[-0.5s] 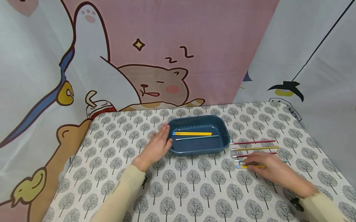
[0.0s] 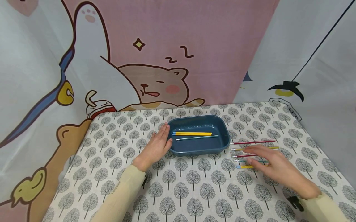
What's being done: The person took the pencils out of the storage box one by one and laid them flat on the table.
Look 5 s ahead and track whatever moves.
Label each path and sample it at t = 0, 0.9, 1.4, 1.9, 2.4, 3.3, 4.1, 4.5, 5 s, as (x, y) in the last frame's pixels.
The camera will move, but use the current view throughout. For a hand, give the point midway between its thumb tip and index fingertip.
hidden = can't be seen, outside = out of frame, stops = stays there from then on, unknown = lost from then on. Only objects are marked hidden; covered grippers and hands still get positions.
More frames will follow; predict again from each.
right hand: (249, 156) (226, 144) (206, 137) (195, 132) (189, 132) (186, 137) (187, 139) (188, 141) (189, 143)

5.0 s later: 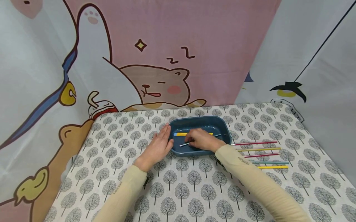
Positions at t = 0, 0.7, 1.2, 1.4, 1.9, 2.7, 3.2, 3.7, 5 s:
teal pencil with white eraser: (200, 140) (200, 139) (201, 137) (201, 137) (204, 133) (212, 136) (226, 140) (240, 145) (264, 163)
right hand: (190, 144) (190, 143) (190, 140) (191, 139) (192, 135) (201, 138) (215, 141) (228, 146) (252, 164)

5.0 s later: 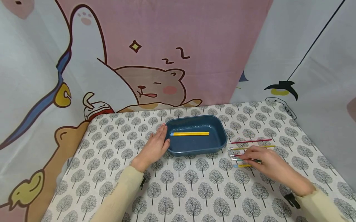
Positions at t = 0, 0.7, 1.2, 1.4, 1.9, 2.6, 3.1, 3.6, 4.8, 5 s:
teal pencil with white eraser: (259, 160) (264, 167) (265, 170) stops
right hand: (247, 162) (252, 170) (252, 172) (251, 172) (251, 172) (250, 173) (250, 172) (251, 168) (215, 141) (207, 138)

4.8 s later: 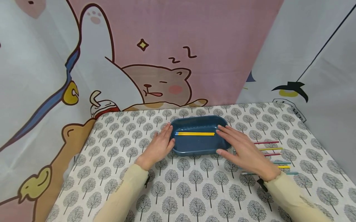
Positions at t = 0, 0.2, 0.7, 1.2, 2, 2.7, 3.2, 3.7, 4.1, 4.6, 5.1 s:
yellow pencil with light blue eraser: (195, 134) (195, 134) (195, 134) (195, 134) (195, 134) (195, 134) (197, 137) (198, 140) (199, 140) (200, 139) (202, 136)
right hand: (221, 142) (212, 138) (196, 134) (188, 133) (185, 136) (185, 137) (186, 139) (189, 144) (189, 144) (189, 143) (191, 139)

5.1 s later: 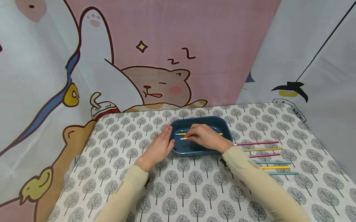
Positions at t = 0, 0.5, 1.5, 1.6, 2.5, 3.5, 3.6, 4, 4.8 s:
yellow pencil with light blue eraser: (201, 136) (206, 133) (230, 140) (232, 141) (259, 158) (273, 178) stops
right hand: (190, 139) (195, 136) (216, 142) (218, 144) (242, 157) (257, 180) stops

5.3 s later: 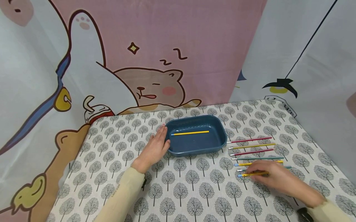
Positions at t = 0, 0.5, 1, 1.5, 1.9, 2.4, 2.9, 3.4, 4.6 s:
right hand: (253, 176) (251, 167) (242, 156) (222, 146) (207, 140) (194, 130) (186, 126) (182, 128) (182, 134)

